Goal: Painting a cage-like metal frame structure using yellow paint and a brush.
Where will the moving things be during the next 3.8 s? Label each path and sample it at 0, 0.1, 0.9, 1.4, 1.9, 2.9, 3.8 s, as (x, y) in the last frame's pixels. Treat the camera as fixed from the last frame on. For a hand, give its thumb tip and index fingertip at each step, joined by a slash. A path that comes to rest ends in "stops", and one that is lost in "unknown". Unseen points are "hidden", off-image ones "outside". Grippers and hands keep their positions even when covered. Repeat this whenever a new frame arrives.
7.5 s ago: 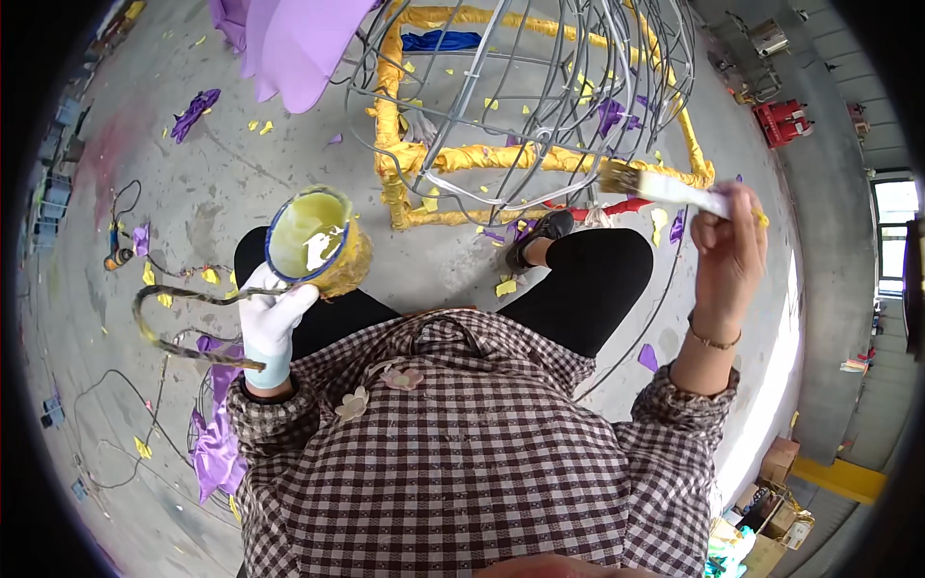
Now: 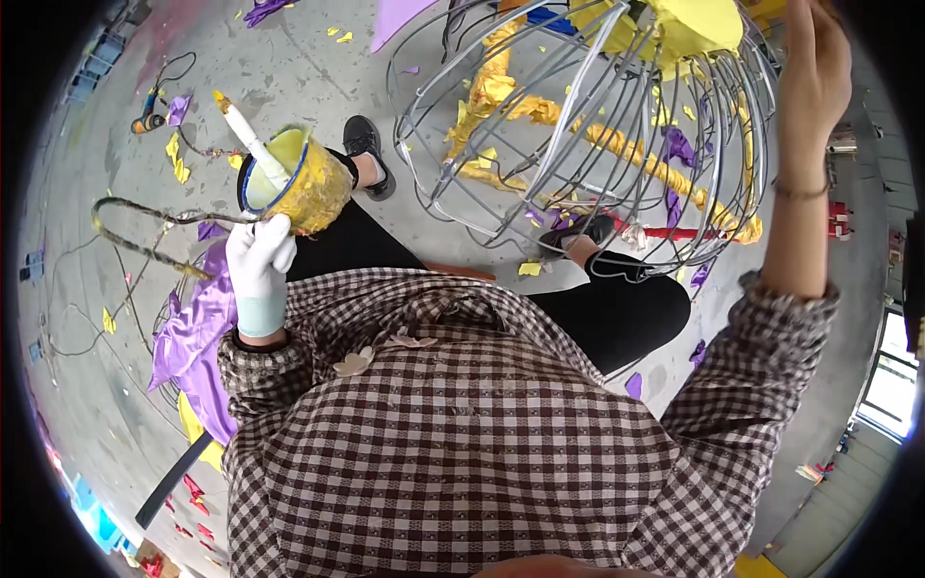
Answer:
yellow paint cup with blue rim and wire handle: (296, 182) (292, 180) outside outside outside (319, 199) (391, 266)
white-handled paintbrush: (254, 144) (248, 146) outside outside outside (322, 158) (389, 282)
small reddish wooden stool: (460, 273) (450, 275) (417, 283) (394, 280) (378, 278) (365, 279) (365, 279)
left hand: (282, 216)/(282, 208) (276, 208)/(275, 210) outside outside outside/(276, 11) (291, 215)/(293, 202) (359, 283)/(355, 267)

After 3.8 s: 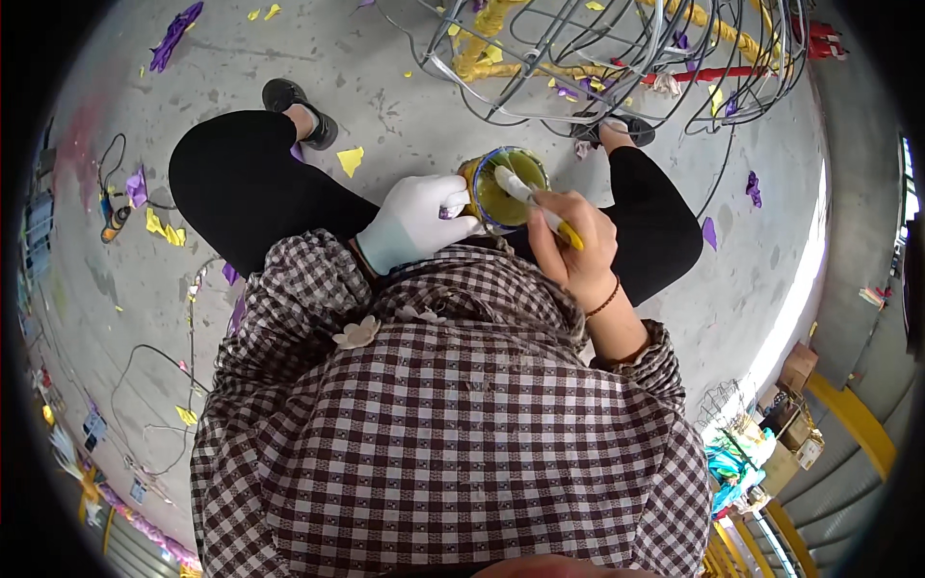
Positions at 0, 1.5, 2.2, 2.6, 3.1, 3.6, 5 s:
yellow paint cup with blue rim and wire handle: (503, 189) (486, 192) (482, 188) (396, 117) (239, 53) (245, 66) (261, 57)
white-handled paintbrush: (535, 205) (561, 202) (594, 207) (597, 197) (450, 143) (475, 135) (504, 150)
left hand: (473, 224)/(458, 209) (467, 225)/(444, 208) (459, 222)/(439, 205) (380, 151)/(363, 162) (229, 85)/(217, 115) (230, 89)/(226, 108) (249, 88)/(238, 112)
right hand: (529, 207)/(540, 193) (573, 199)/(574, 197) (599, 221)/(603, 222) (601, 213)/(604, 204) (450, 164)/(449, 147) (467, 151)/(471, 136) (507, 183)/(495, 156)

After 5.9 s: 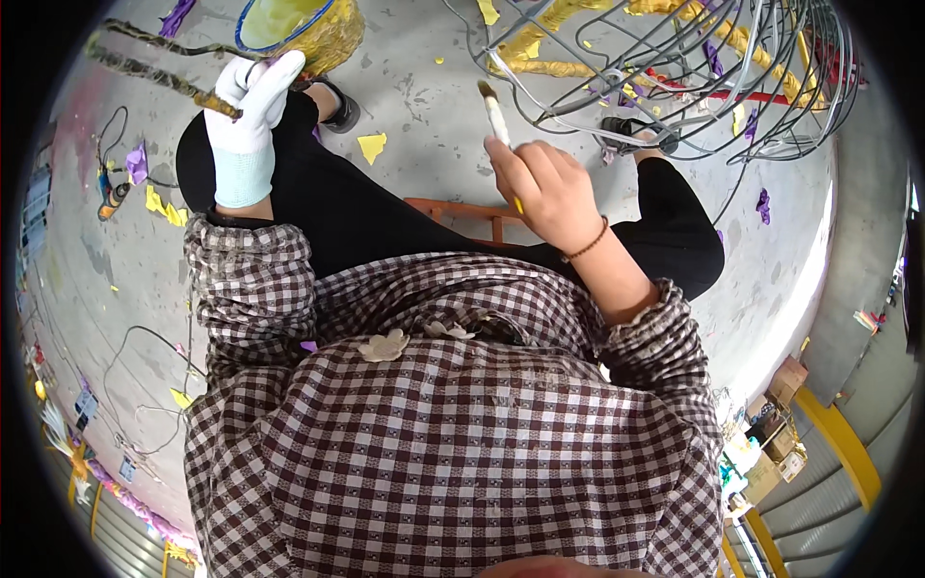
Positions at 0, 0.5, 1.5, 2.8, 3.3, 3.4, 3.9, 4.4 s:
yellow paint cup with blue rim and wire handle: (301, 30) (305, 33) (311, 22) (322, 22) stops
white-handled paintbrush: (502, 142) (490, 97) (574, 180) (547, 133) (569, 186) (561, 172) (579, 174) (597, 187)
left hand: (291, 63)/(260, 91) (293, 74)/(298, 66) (288, 60)/(266, 87) (304, 58)/(279, 83) (305, 58)/(283, 81) (308, 61)/(277, 89) stops
right hand: (510, 170)/(493, 147) (504, 125)/(481, 101) (593, 186)/(588, 191) (567, 133)/(565, 145) (576, 199)/(577, 195) (566, 191)/(568, 186) (569, 195)/(571, 184) (593, 191)/(596, 187)

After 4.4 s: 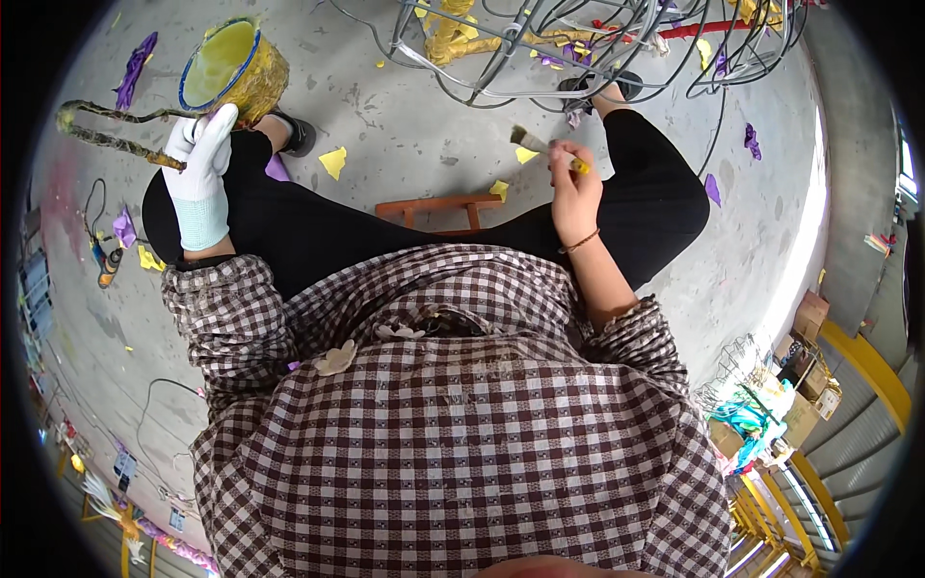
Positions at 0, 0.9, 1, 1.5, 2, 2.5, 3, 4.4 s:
yellow paint cup with blue rim and wire handle: (234, 72) (246, 71) (247, 70) (247, 74) (247, 73) (248, 72) (246, 75) (259, 58)
white-handled paintbrush: (551, 150) (549, 118) (539, 120) (574, 166) (545, 138) (543, 157) (579, 174) (636, 177)
left hand: (227, 107)/(208, 139) (235, 105)/(222, 128) (235, 103)/(223, 126) (232, 108)/(216, 132) (228, 107)/(215, 124) (233, 107)/(214, 139) (231, 110)/(210, 140) (235, 95)/(231, 112)
right hand: (548, 155)/(550, 151) (561, 114)/(561, 130) (561, 119)/(561, 135) (577, 177)/(575, 174) (548, 146)/(548, 143) (535, 180)/(536, 170) (590, 199)/(584, 186) (643, 186)/(651, 173)

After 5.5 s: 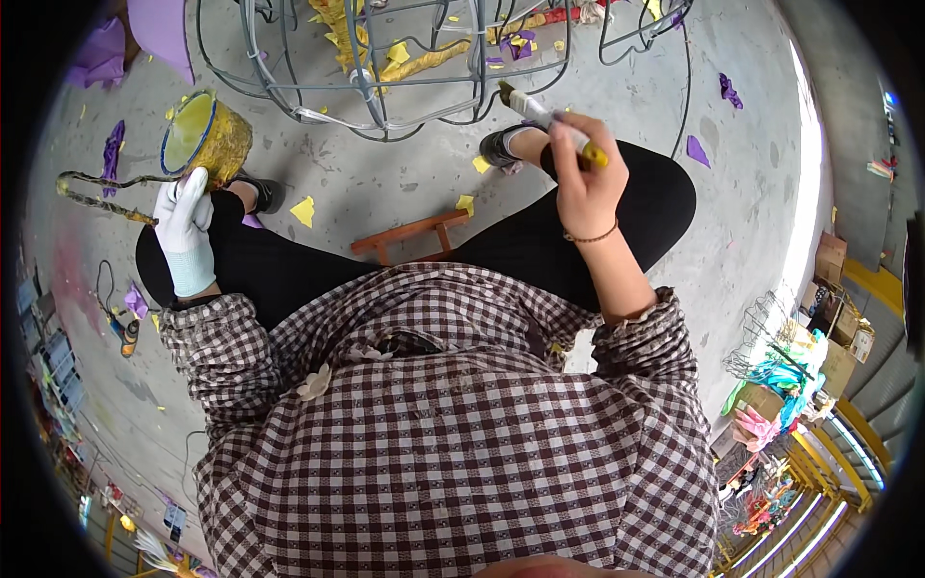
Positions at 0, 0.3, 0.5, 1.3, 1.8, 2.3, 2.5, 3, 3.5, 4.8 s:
yellow paint cup with blue rim and wire handle: (205, 139) (205, 141) (205, 143) (275, 178) (281, 174) (356, 182) (394, 193) (390, 199) (385, 198) (369, 191)
white-handled paintbrush: (551, 123) (548, 137) (532, 143) (555, 117) (574, 131) (537, 169) (412, 221) (405, 220) (446, 174) (523, 192)
right hand: (545, 145)/(549, 130) (548, 150)/(546, 136) (534, 160)/(529, 145) (591, 127)/(576, 125) (613, 134)/(596, 129) (602, 174)/(589, 149) (427, 233)/(425, 213) (411, 233)/(414, 216) (448, 191)/(458, 170) (551, 192)/(546, 185)

